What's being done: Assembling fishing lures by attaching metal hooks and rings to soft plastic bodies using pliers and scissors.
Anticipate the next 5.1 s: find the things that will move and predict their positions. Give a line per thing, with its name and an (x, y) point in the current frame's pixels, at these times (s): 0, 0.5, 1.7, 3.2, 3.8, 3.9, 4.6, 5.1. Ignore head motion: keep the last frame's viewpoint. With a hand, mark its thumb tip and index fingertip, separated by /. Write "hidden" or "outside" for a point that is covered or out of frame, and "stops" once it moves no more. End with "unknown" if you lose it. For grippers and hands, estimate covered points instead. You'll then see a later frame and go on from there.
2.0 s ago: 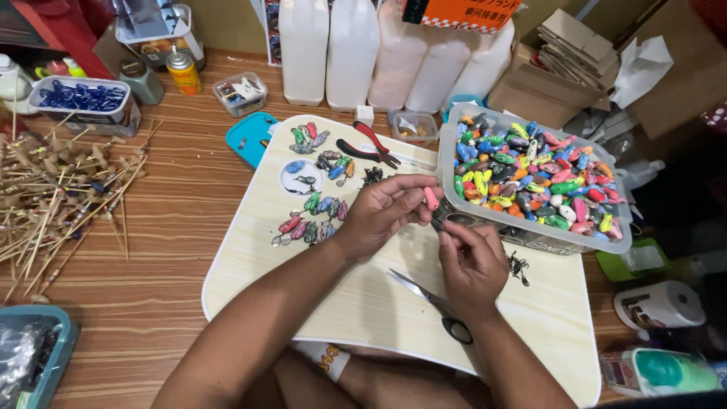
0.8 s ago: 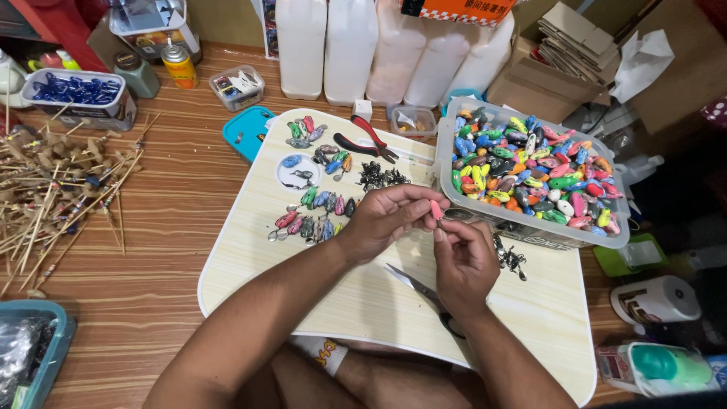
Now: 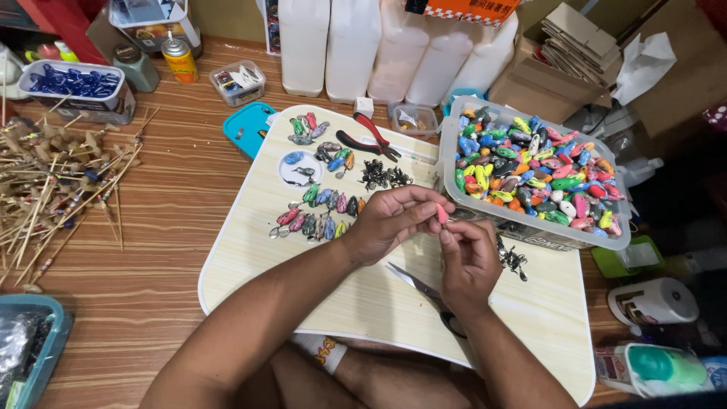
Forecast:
pink soft plastic lure with hook: (442, 214) (443, 221) (435, 203) (445, 211) (444, 219) (444, 220) (451, 231) (448, 232)
left hand: (430, 205)/(446, 198) (429, 211)/(442, 209) (426, 199)/(434, 195) (444, 215)/(447, 198) (432, 217)/(451, 208) (432, 216)/(451, 208) (438, 233)/(453, 225) (439, 233)/(451, 226)
right hand: (443, 232)/(445, 225) (439, 232)/(439, 227) (435, 228)/(432, 213) (441, 235)/(443, 229) (442, 238)/(443, 234) (441, 238)/(442, 234) (441, 237)/(445, 239) (441, 237)/(447, 241)

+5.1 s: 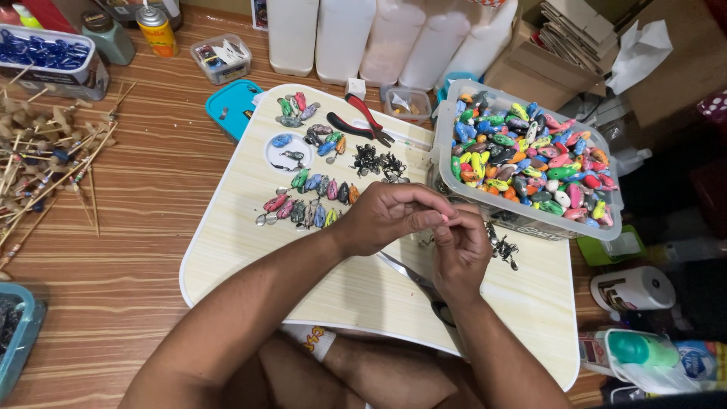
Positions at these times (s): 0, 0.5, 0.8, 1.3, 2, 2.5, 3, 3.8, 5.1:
pink soft plastic lure with hook: (444, 218) (444, 218) (442, 217) (444, 219) (440, 219) (436, 215) (435, 211) (430, 192) (436, 211)
left hand: (435, 219)/(447, 212) (433, 220)/(445, 213) (432, 216)/(443, 212) (434, 220)/(445, 216) (434, 216)/(440, 214) (431, 211)/(432, 210) (431, 206)/(433, 203) (434, 205)/(431, 180) (439, 216)/(448, 205)
right hand: (436, 223)/(442, 227) (435, 223)/(438, 226) (434, 222)/(437, 224) (435, 222)/(438, 225) (436, 224)/(435, 226) (434, 221)/(431, 219) (433, 220)/(432, 215) (419, 221)/(421, 213) (446, 209)/(453, 203)

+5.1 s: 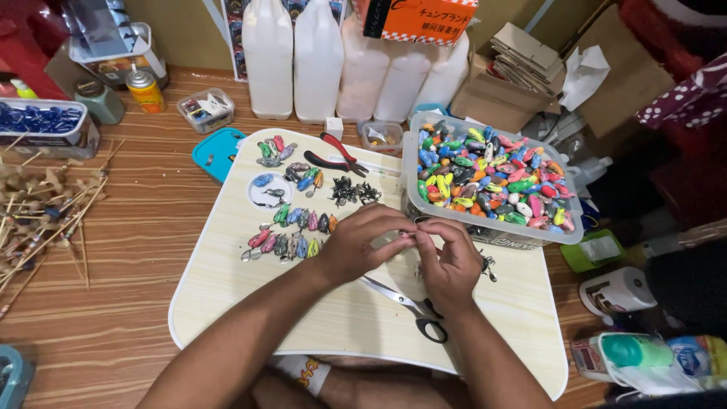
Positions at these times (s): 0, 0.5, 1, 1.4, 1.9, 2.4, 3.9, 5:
pink soft plastic lure with hook: (407, 234) (392, 229) (392, 230) (393, 225) (394, 226) (395, 240) (411, 245) (422, 237)
left hand: (410, 238)/(416, 227) (397, 231)/(403, 222) (392, 231)/(399, 222) (396, 229)/(398, 223) (398, 232)/(400, 224) (398, 250)/(402, 239) (400, 255)/(411, 246) (402, 234)/(406, 230)
right hand: (416, 231)/(422, 225) (414, 235)/(421, 220) (416, 232)/(409, 230) (406, 230)/(403, 223) (410, 231)/(408, 224) (419, 247)/(415, 250) (413, 250)/(413, 238) (425, 237)/(423, 231)

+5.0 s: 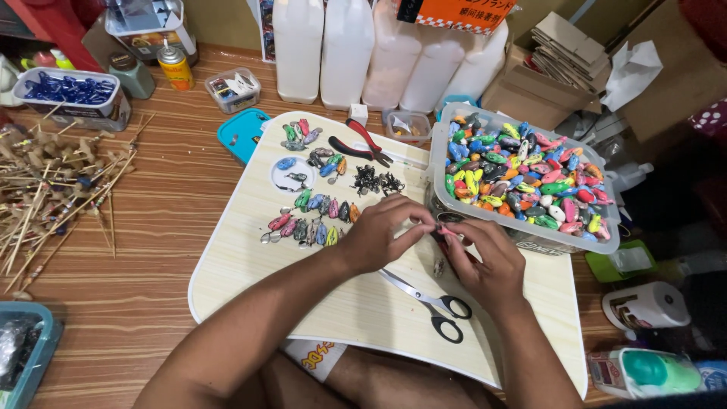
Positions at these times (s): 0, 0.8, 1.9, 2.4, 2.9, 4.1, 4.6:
pink soft plastic lure with hook: (448, 232) (448, 235) (447, 236) (444, 234) (444, 232) (438, 240) (436, 249)
left hand: (427, 227)/(431, 223) (425, 236)/(430, 237) (431, 233)/(439, 228) (429, 232)/(433, 228) (428, 232)/(431, 228) (427, 235)/(440, 230) (431, 247)/(436, 237)
right hand: (450, 231)/(449, 225) (447, 239)/(445, 230) (450, 236)/(450, 232) (455, 240)/(452, 230) (464, 236)/(461, 233) (448, 237)/(446, 234) (446, 241)/(443, 237)

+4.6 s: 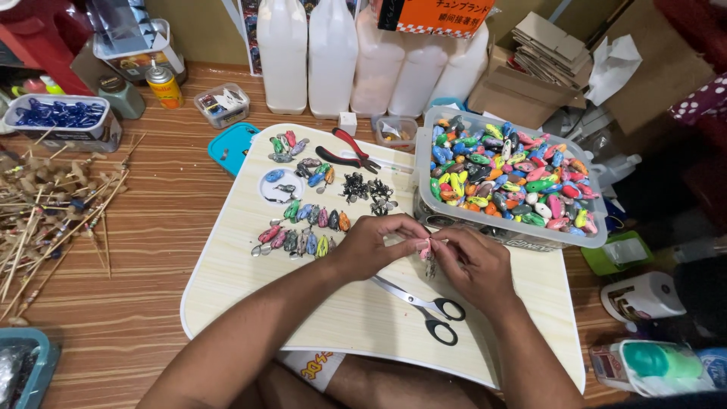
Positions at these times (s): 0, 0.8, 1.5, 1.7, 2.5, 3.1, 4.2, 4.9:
pink soft plastic lure with hook: (425, 250) (425, 245) (424, 239) (423, 239) (432, 237) (420, 228) stops
left hand: (420, 248)/(425, 238) (422, 243)/(427, 237) (423, 234)/(424, 233) (420, 233)/(422, 235) (423, 243)/(424, 236) (417, 228)/(402, 223) (417, 232)/(406, 218) (412, 224)/(419, 222)
right hand: (434, 241)/(431, 238) (435, 239)/(434, 233) (440, 232)/(437, 231) (438, 234)/(435, 233) (442, 231)/(443, 228) (448, 229)/(441, 223) (427, 244)/(428, 238) (429, 235)/(430, 225)

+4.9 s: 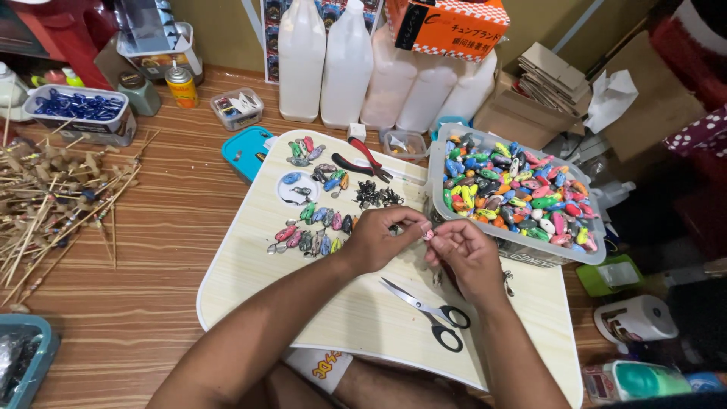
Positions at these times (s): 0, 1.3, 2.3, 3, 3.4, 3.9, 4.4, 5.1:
pink soft plastic lure with hook: (428, 235) (431, 237) (430, 238) (431, 237) (419, 216) (419, 222) (420, 220) (420, 234)
red-handled long-nose pliers: (444, 256) (444, 256) (444, 256) (444, 256) (444, 256) (445, 256) (491, 273) (466, 259)
left hand: (424, 229)/(429, 227) (427, 241)/(437, 230) (425, 241)/(436, 232) (421, 237)/(429, 224) (414, 215)/(422, 205) (424, 238)/(423, 208) (423, 236)/(427, 209) (422, 242)/(428, 226)
right hand: (437, 241)/(438, 232) (440, 247)/(444, 232) (436, 250)/(444, 239) (431, 251)/(443, 240) (462, 265)/(463, 250) (452, 292)/(462, 259) (528, 294)/(502, 298) (471, 274)/(462, 259)

